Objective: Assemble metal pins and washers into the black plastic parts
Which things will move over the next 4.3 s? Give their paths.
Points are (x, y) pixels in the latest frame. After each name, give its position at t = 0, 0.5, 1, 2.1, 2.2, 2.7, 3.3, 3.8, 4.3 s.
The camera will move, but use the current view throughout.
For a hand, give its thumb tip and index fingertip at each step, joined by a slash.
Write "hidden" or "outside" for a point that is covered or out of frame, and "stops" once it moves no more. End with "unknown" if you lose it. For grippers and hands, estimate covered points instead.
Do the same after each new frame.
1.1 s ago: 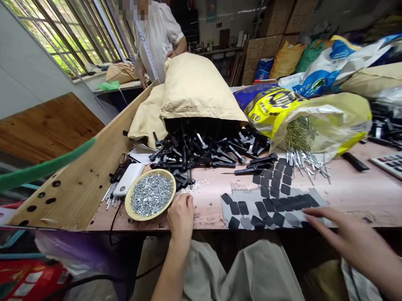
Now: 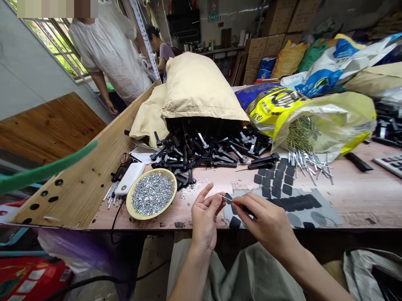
black plastic part with metal pin: (239, 207) (238, 205) (309, 216) hidden hidden hidden hidden hidden hidden
black plastic part with metal pin: (259, 166) (259, 166) (259, 166) (259, 166) (259, 166) (254, 168) (238, 201) stops
left hand: (221, 195)/(211, 185) (225, 196)/(212, 182) (220, 195)/(212, 185) (198, 189)/(197, 185) (197, 188)/(198, 186) (196, 191)/(198, 191) (221, 191)/(217, 191) (222, 192)/(214, 180) (225, 194)/(214, 179)
right hand: (238, 206)/(234, 206) (237, 208)/(233, 208) (301, 212)/(299, 215) (388, 261)/outside (357, 239)/(364, 237) (242, 168)/(242, 171) (233, 198)/(229, 199) (234, 198)/(231, 199) (235, 201)/(232, 203)

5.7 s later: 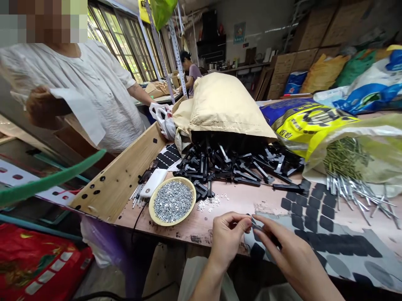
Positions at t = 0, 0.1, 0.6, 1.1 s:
black plastic part with metal pin: (264, 231) (265, 231) (304, 239) (379, 253)
left hand: (252, 220)/(253, 221) (251, 219)/(252, 221) (256, 220)/(249, 207) (231, 207)/(229, 203)
right hand: (259, 235)/(255, 224) (260, 235)/(257, 229) (299, 236)/(291, 235) (354, 246)/(351, 250)

